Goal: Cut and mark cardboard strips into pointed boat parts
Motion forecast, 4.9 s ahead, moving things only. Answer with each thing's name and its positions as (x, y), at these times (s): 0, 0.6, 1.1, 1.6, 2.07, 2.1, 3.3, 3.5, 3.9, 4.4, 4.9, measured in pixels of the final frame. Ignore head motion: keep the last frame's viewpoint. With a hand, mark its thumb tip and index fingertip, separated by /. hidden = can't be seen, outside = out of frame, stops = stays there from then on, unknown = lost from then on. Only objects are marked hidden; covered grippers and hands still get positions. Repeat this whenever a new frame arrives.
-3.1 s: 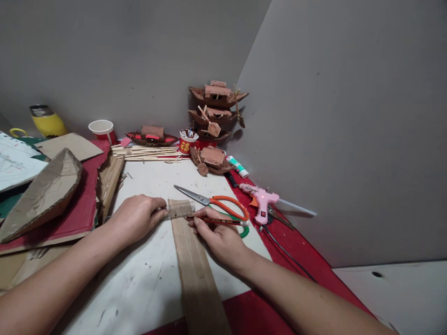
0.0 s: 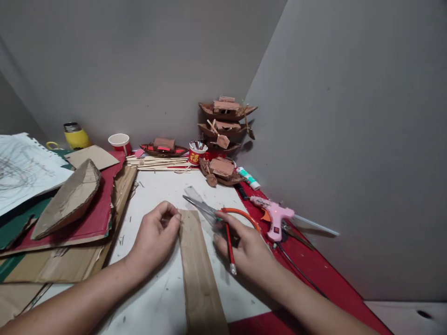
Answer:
clear plastic ruler: (210, 214) (202, 235) (203, 243) (201, 249) (192, 239) (192, 239) (199, 244) (199, 243) (200, 243) (194, 246) (203, 256)
red pencil: (230, 246) (222, 260) (221, 266) (218, 271) (203, 285) (203, 285) (220, 263) (222, 263) (225, 262) (222, 268) (229, 234)
long cardboard strip: (200, 274) (200, 274) (200, 274) (200, 274) (200, 274) (200, 274) (211, 268) (212, 269) (212, 288) stops
left hand: (178, 213)/(179, 221) (183, 235)/(185, 240) (186, 241)/(187, 245) (181, 246)/(186, 247) (182, 239)/(188, 212) (182, 238)/(188, 212) (181, 283)/(176, 242) (185, 280)/(176, 243) (185, 279)/(177, 245) (186, 278)/(178, 246) (185, 281)/(175, 249)
right hand: (219, 237)/(213, 216) (211, 254)/(208, 236) (206, 258)/(211, 250) (203, 262)/(200, 239) (184, 316)/(191, 245) (185, 315)/(190, 246) (208, 258)/(196, 236) (207, 254)/(196, 236) (211, 250)/(198, 238) (210, 255)/(192, 242) (220, 226)/(212, 212)

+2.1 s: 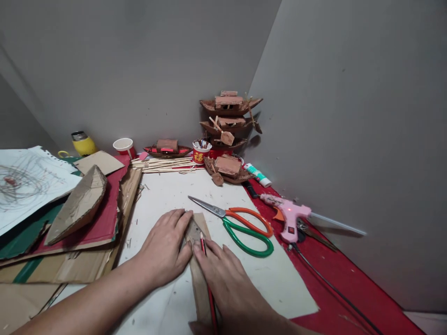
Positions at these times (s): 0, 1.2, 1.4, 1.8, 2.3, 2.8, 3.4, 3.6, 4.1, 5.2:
clear plastic ruler: (197, 242) (205, 246) (204, 245) (206, 246) (199, 249) (210, 259) (202, 260) (201, 264) (201, 266) (192, 260)
red pencil: (210, 290) (227, 267) (228, 267) (232, 266) (228, 273) (236, 236) (230, 276) (231, 280) (234, 289) (221, 274)
long cardboard strip: (201, 288) (219, 273) (219, 273) (221, 293) stops
left hand: (187, 241)/(192, 214) (188, 287)/(182, 245) (192, 284)/(182, 245) (192, 283)/(183, 248) (193, 282)/(183, 249) (192, 285)/(181, 252) (184, 286)/(177, 257) (180, 290)/(176, 261) (173, 295)/(179, 266) (178, 304)/(179, 277)
right hand: (192, 320)/(195, 249) (214, 261)/(201, 238) (213, 257)/(201, 239) (217, 254)/(203, 241) (215, 259)/(196, 246) (226, 228)/(217, 213) (217, 277)/(202, 248) (223, 277)/(200, 259) (234, 288)/(199, 260) (224, 265)/(191, 250)

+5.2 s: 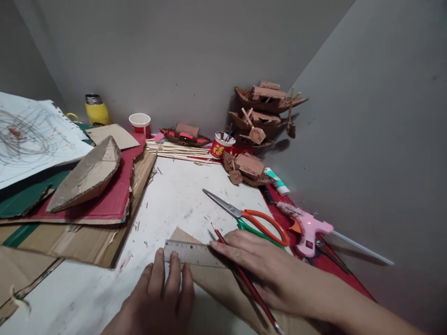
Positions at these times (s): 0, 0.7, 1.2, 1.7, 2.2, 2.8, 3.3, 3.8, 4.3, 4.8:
clear plastic ruler: (206, 255) (209, 255) (208, 254) (208, 251) (207, 251) (207, 252) (206, 253) (187, 253) stops
red pencil: (244, 277) (247, 280) (247, 278) (247, 277) (247, 275) (247, 276) (271, 272) (220, 229) (213, 232) (210, 229)
left hand: (184, 297)/(188, 269) (186, 292)/(182, 263) (188, 295)/(182, 262) (187, 294)/(183, 260) (188, 294)/(183, 260) (188, 294)/(186, 261) (189, 297)/(186, 260) (191, 290)/(185, 258) stops
right hand: (244, 267)/(211, 245) (237, 273)/(214, 247) (236, 272)/(213, 249) (236, 268)/(214, 247) (235, 268)/(213, 246) (236, 267)/(214, 246) (246, 269)/(220, 239) (188, 233)/(187, 243) (183, 235)/(180, 244) (183, 234)/(183, 244)

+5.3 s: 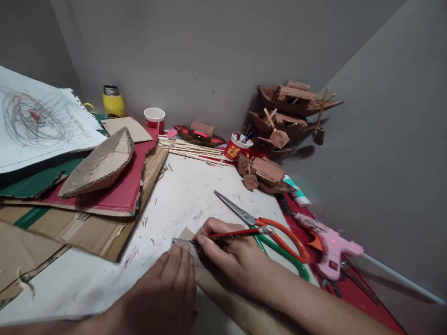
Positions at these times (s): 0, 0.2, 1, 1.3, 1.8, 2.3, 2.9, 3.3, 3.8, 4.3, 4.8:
clear plastic ruler: (197, 255) (198, 255) (208, 258) (214, 259) (218, 271) (239, 249) (191, 273) (193, 276) stops
red pencil: (232, 234) (235, 236) (244, 225) (261, 227) (269, 288) (314, 284) (280, 288) (243, 280) (237, 284) stops
long cardboard strip: (234, 301) (234, 301) (234, 301) (234, 301) (234, 301) (234, 301) (234, 301) (224, 279) (218, 270) (223, 266) (223, 266)
left hand: (199, 294)/(192, 260) (198, 298)/(193, 261) (198, 299)/(194, 261) (198, 301)/(194, 261) (193, 308)/(191, 276) (192, 261)/(193, 260) (201, 242)/(179, 261) (200, 248)/(174, 265) (186, 253)/(175, 265) (187, 286)/(193, 232) (185, 281)/(195, 226)
right hand: (202, 237)/(205, 251) (202, 237)/(206, 251) (215, 236)/(225, 252) (222, 228)/(216, 235) (254, 286)/(231, 259) (267, 267)/(255, 251) (236, 254)/(223, 252) (222, 284)/(217, 250) (219, 280)/(213, 238) stops

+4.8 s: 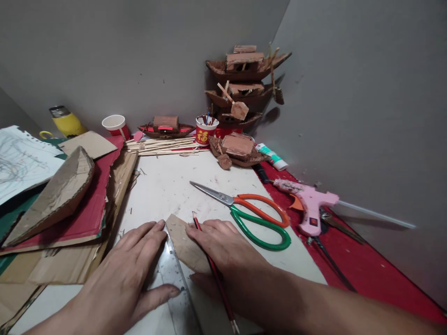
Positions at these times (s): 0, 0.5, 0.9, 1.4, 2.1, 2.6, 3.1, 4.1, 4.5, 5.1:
clear plastic ruler: (175, 281) (178, 285) (178, 286) (180, 287) (182, 287) (185, 282) (187, 282) (188, 284) stops
red pencil: (215, 273) (216, 270) (217, 271) (217, 270) (218, 270) (183, 234) (179, 233) (177, 233) (174, 236) (181, 236)
right hand: (197, 274)/(185, 235) (202, 273)/(185, 233) (201, 274)/(186, 234) (201, 273)/(186, 234) (203, 273)/(187, 233) (182, 218)/(172, 226) (174, 225)/(176, 229) (176, 229)/(182, 239) (180, 239)/(186, 246) (177, 231)/(176, 236)

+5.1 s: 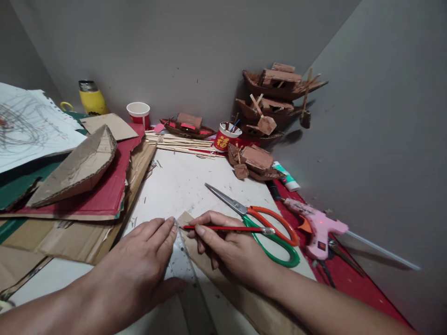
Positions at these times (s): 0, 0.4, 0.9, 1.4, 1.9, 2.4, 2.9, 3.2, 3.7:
clear plastic ruler: (190, 284) (189, 284) (199, 283) (185, 287) (152, 314) stops
red pencil: (228, 229) (229, 229) (242, 233) (223, 272) hidden (229, 235) (231, 262) (178, 317) (178, 317)
long cardboard strip: (239, 293) (239, 293) (239, 293) (209, 297) (262, 296) (242, 287) outside outside hidden
left hand: (174, 274)/(179, 232) (174, 273)/(178, 233) (176, 265)/(161, 263) (173, 272)/(176, 253) (178, 244)/(178, 225) (184, 231)/(169, 213) (179, 238)/(168, 202) (173, 231)/(167, 212) (173, 243)/(167, 222)
right hand: (195, 226)/(190, 232) (198, 240)/(202, 247) (209, 219)/(202, 207) (199, 279)/(193, 233) (222, 210)/(228, 219) (206, 234)/(208, 210) (195, 245)/(194, 217) (208, 284)/(208, 212) (214, 304)/(229, 306)

